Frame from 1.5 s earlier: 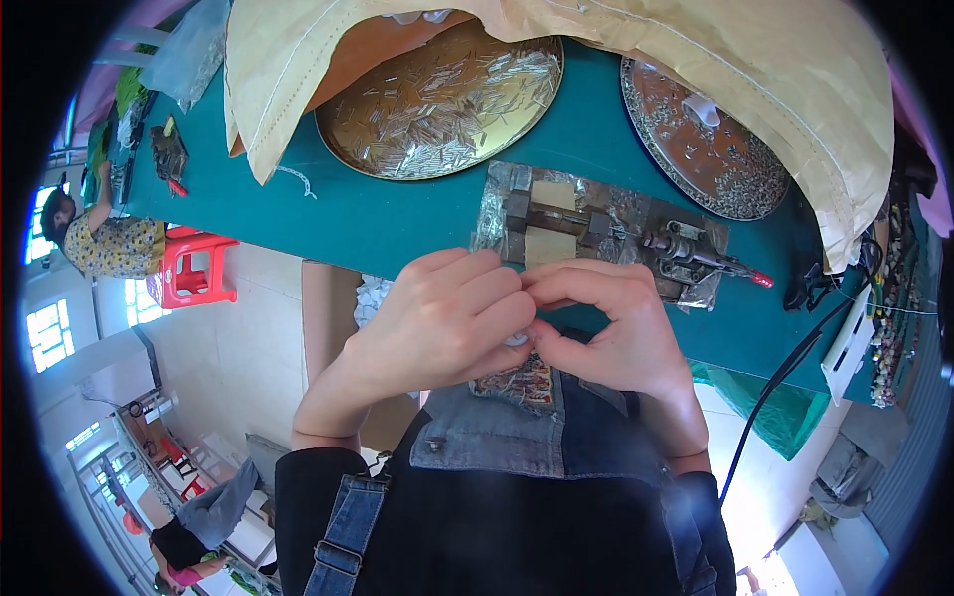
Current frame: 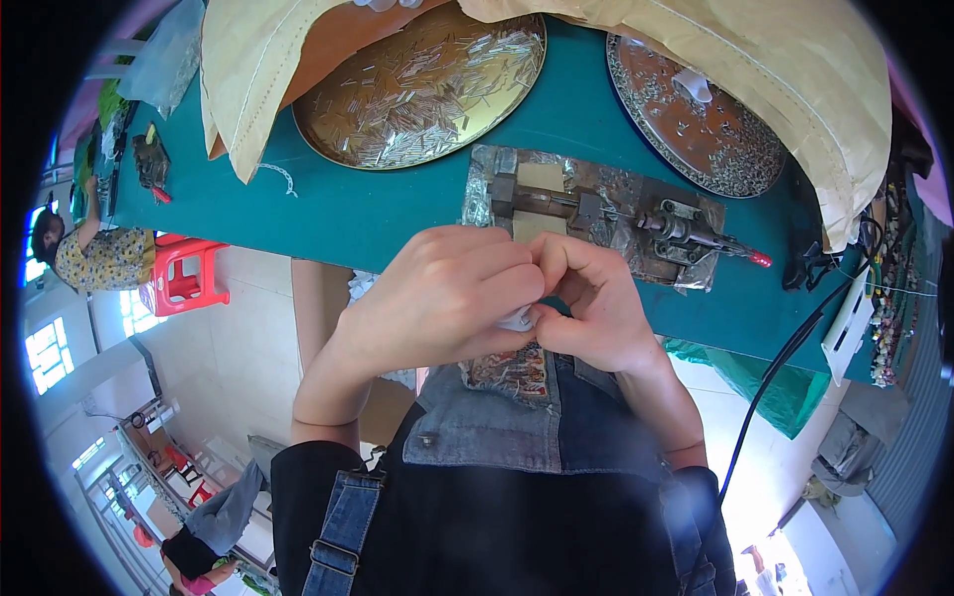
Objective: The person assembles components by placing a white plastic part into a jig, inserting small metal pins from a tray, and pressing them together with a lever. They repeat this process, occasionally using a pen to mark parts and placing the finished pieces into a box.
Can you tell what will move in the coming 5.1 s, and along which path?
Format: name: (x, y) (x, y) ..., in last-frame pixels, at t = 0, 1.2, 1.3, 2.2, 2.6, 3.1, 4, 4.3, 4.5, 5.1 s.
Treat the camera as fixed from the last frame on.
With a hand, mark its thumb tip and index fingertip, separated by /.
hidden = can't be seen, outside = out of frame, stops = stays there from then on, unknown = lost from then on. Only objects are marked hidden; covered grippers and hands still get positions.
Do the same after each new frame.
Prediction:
white plastic clip half: (692, 85) (692, 85) (692, 85) (693, 93) (694, 95) (660, 112) (535, 185) stops
left hand: (518, 326)/(506, 300) (344, 297)/(328, 266) (357, 233)/(350, 203) (520, 234)/(534, 222) (525, 232)/(534, 221) (532, 225)/(539, 196) (532, 225)/(526, 190) (536, 226)/(532, 193) (536, 230)/(529, 197) (538, 224)/(535, 184)
right hand: (525, 318)/(541, 303) (539, 293)/(523, 283) (568, 270)/(555, 258) (689, 98)/(704, 83) (686, 97)/(704, 79) (727, 101)/(737, 93) (546, 222)/(539, 189) (551, 223)/(547, 189) (551, 219)/(556, 194) (548, 225)/(540, 185)

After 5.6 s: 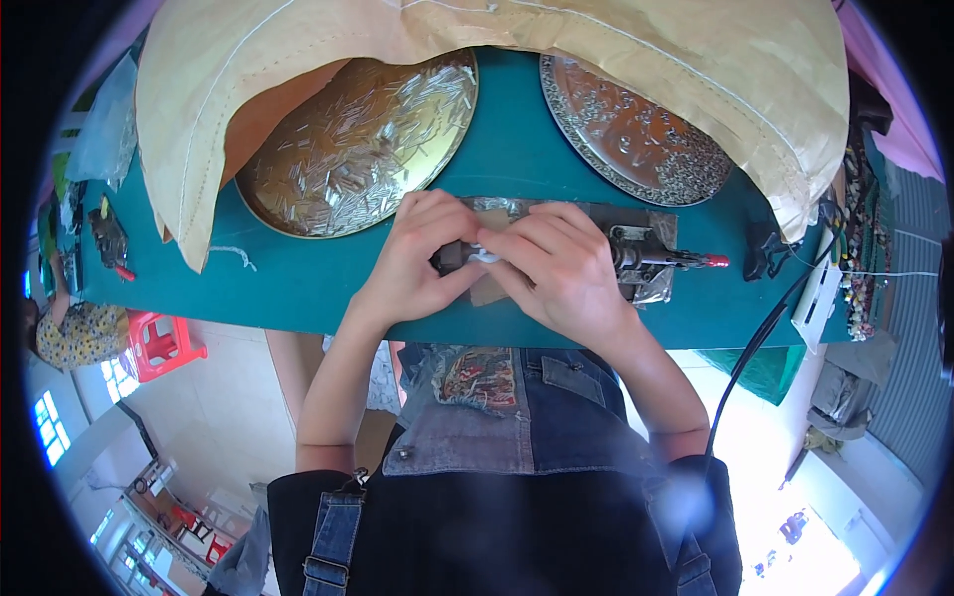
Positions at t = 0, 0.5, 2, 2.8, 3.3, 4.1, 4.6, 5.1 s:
left hand: (478, 268)/(474, 244) (485, 268)/(482, 246) (483, 270)/(484, 247) (488, 267)/(481, 249) (483, 267)/(493, 244) (495, 265)/(488, 249) stops
right hand: (496, 263)/(488, 238) (653, 155)/(656, 139) (531, 226)/(520, 215) (517, 260)/(515, 256) (526, 257)/(527, 253) (667, 178)/(667, 168) (679, 138)/(682, 132) (501, 257)/(496, 246)

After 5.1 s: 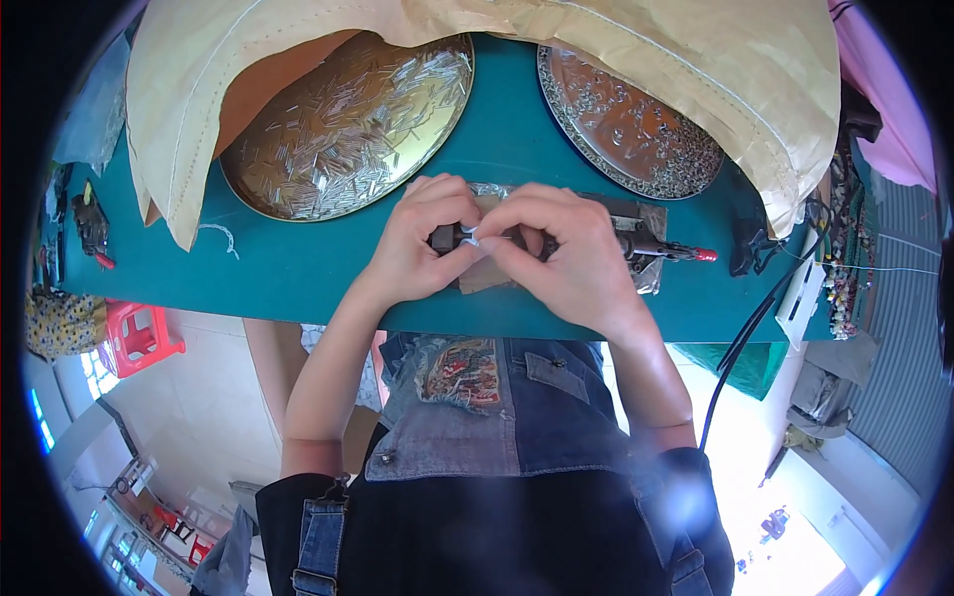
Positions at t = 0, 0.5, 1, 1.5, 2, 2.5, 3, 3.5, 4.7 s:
small metal spring: hidden hidden hidden hidden (514, 223) (475, 234) (473, 235) (477, 234) (481, 236)
left hand: (487, 247)/(470, 234) (491, 247)/(478, 235) (490, 248)/(474, 235) (491, 248)/(475, 234) (491, 248)/(474, 233) (491, 254)/(475, 231) (488, 253)/(475, 231) (486, 251)/(473, 229) (488, 251)/(488, 228)
right hand: (495, 243)/(490, 231) (614, 147)/(615, 136) (507, 246)/(493, 226) (511, 247)/(503, 235) (524, 222)/(505, 202) (497, 234)/(490, 227) (494, 235)/(487, 224) (494, 230)/(490, 224) (493, 251)/(493, 247)

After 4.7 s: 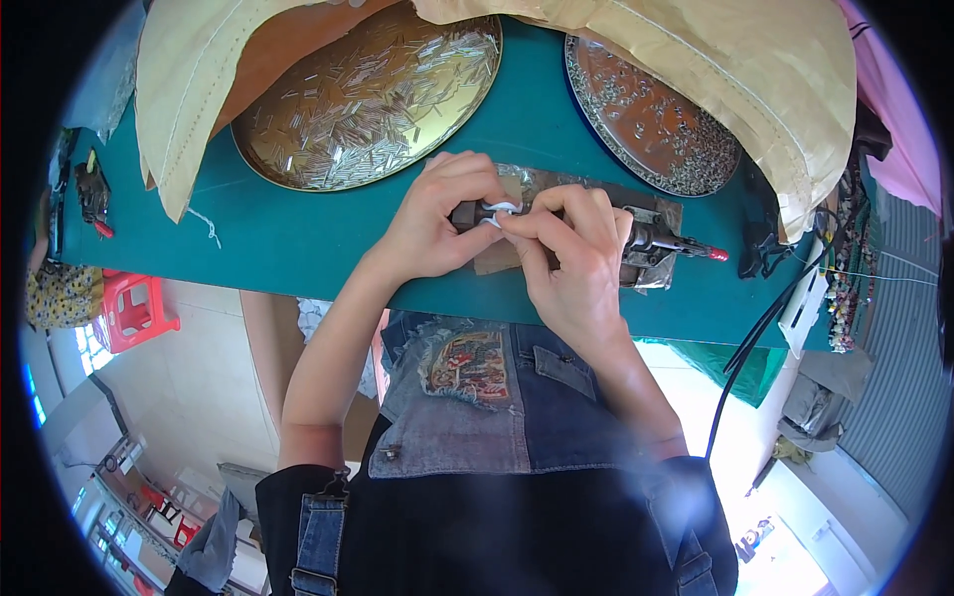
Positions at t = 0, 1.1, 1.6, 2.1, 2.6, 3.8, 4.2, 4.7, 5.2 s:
white plastic clip half: (492, 222) (492, 225) (482, 223) (478, 224) (477, 226) (476, 227) (477, 226) (460, 225) (455, 221)
white plastic clip half: (501, 207) (492, 215) (484, 212) (478, 215) (475, 218) (477, 214) (479, 214) (463, 213) (457, 209)
red-handled press lever: (718, 255) (713, 252) (764, 264) (768, 265) (767, 266) stops
left hand: (504, 233)/(505, 209) (495, 225)/(494, 210) (485, 222)/(486, 208) (482, 223)/(483, 210) (484, 232)/(485, 213) (481, 232)/(480, 210) (482, 234)/(484, 211) (477, 228)/(467, 208) (464, 223)/(461, 200)
right hand: (510, 232)/(511, 228) (719, 250)/(742, 238) (752, 256)/(752, 226) (752, 242)/(750, 239) (752, 242)/(744, 239) (753, 241)/(749, 238) (756, 242)/(754, 235) (730, 284)/(775, 275) (807, 341)/(812, 335)

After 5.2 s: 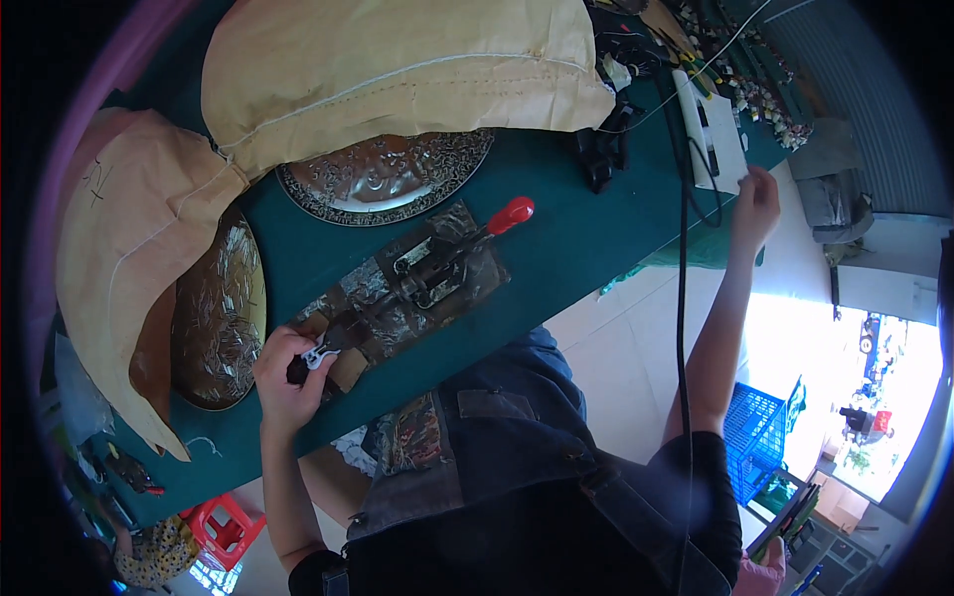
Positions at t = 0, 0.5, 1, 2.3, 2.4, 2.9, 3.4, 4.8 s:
white plastic clip half: (317, 361) (320, 362) (328, 354) stops
black pen: hidden hidden hidden (397, 398) (395, 398) (392, 403) (388, 408) (434, 391)
right hand: (746, 178)/(748, 168) (698, 86)/(711, 62) (731, 130)/(736, 128) (356, 379)/(350, 369) (356, 378)/(349, 370) (361, 380)/(352, 374) (348, 376)/(345, 373) (383, 322)/(361, 313)

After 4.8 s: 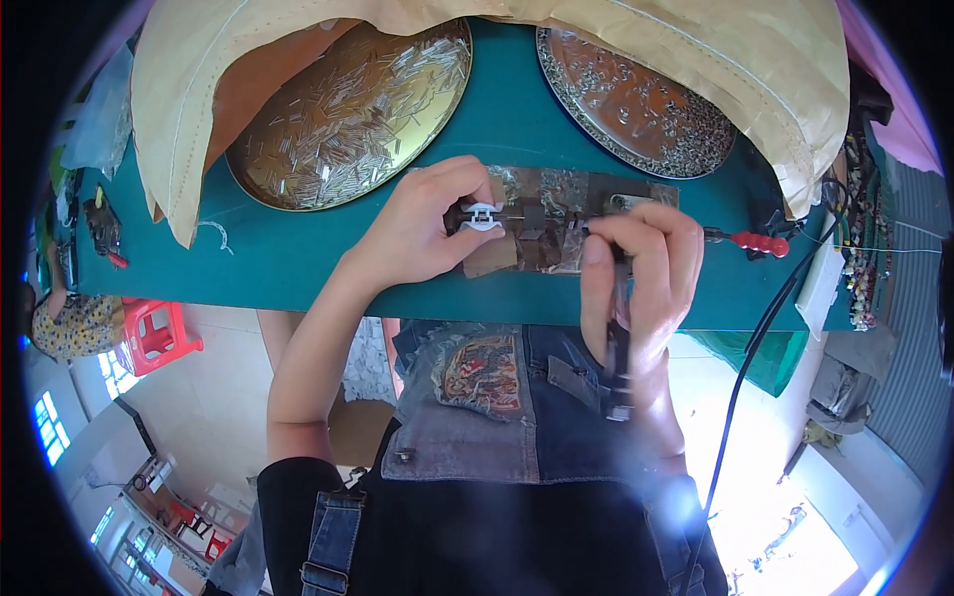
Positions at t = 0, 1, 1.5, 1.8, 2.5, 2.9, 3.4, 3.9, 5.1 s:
white plastic clip half: (481, 225) (478, 224) (476, 223) (472, 225) (483, 224) (464, 233) (461, 230) (463, 231) (490, 227)
white plastic clip half: (481, 207) (479, 208) (477, 207) (479, 209) (483, 214) (464, 223) (461, 218) (464, 220) (490, 215)
black pen: (617, 335) (608, 155) (492, 266) (477, 264) (555, 271) (652, 357) (842, 321) hidden hidden
right hand: (594, 239)/(607, 218) (630, 164)/(631, 143) (527, 256)/(499, 224) (519, 255)/(495, 223) (583, 267)/(560, 218) (641, 369)/(649, 369) (835, 312)/(839, 317) (629, 389)/(626, 374) (379, 77)/(380, 80)

